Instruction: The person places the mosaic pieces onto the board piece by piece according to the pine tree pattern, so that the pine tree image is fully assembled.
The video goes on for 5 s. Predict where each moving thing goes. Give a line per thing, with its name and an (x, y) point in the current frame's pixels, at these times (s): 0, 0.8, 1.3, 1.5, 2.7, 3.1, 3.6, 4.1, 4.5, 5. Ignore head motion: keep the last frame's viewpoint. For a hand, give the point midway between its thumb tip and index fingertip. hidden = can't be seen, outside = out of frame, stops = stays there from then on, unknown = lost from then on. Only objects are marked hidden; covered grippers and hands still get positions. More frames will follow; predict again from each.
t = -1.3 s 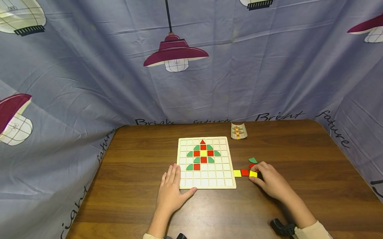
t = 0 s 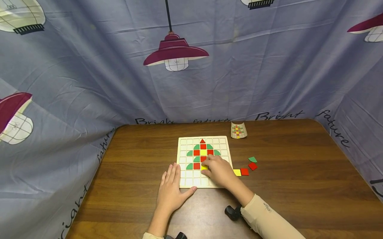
red square tile: (245, 172) (245, 172) (245, 172) (245, 172) (245, 172) (244, 172) (245, 171) (241, 166) (225, 164) (213, 165)
right hand: (205, 171) (205, 169) (207, 168) (207, 169) (247, 168) (248, 173) (248, 174) (245, 167) (229, 165) (217, 165)

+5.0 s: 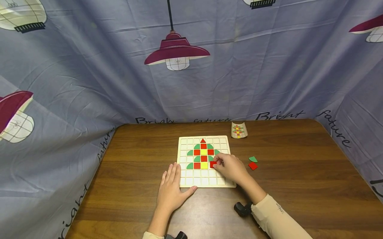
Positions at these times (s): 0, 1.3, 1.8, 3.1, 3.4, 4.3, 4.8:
green quarter-circle tile: (253, 159) (253, 159) (253, 159) (253, 158) (252, 158) (224, 162) (219, 164)
right hand: (217, 165) (215, 168) (217, 166) (256, 159) (257, 159) (226, 165) (220, 167)

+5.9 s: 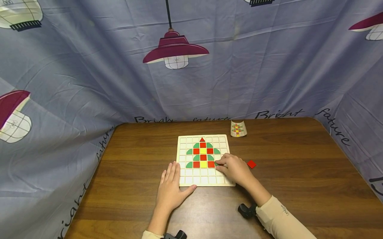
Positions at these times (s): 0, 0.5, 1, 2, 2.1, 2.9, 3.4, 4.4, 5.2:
red square tile: (252, 165) (252, 165) (252, 165) (252, 165) (252, 165) (252, 165) (252, 164) (222, 161) (204, 170)
right hand: (219, 166) (219, 166) (219, 166) (220, 167) (220, 167) (240, 161) (255, 165) (225, 162) (207, 172)

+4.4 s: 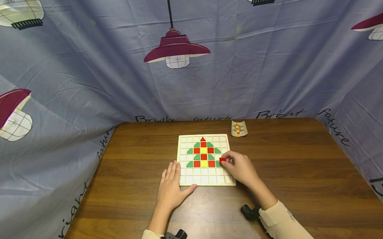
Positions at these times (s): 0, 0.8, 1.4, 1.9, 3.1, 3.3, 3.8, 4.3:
red square tile: (223, 161) (205, 170) stops
right hand: (226, 162) (208, 172) (208, 174) (208, 174) (225, 167) (237, 167) (242, 171) (242, 169)

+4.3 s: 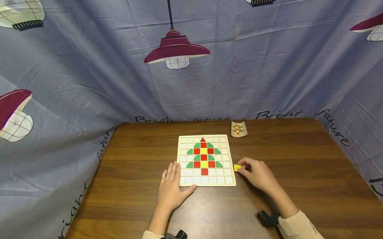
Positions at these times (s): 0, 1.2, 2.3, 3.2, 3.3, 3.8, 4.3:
yellow square tile: (238, 168) (204, 179) (204, 179) (204, 179) (204, 179) (205, 179) hidden
right hand: (242, 170) (210, 180) (209, 181) stops

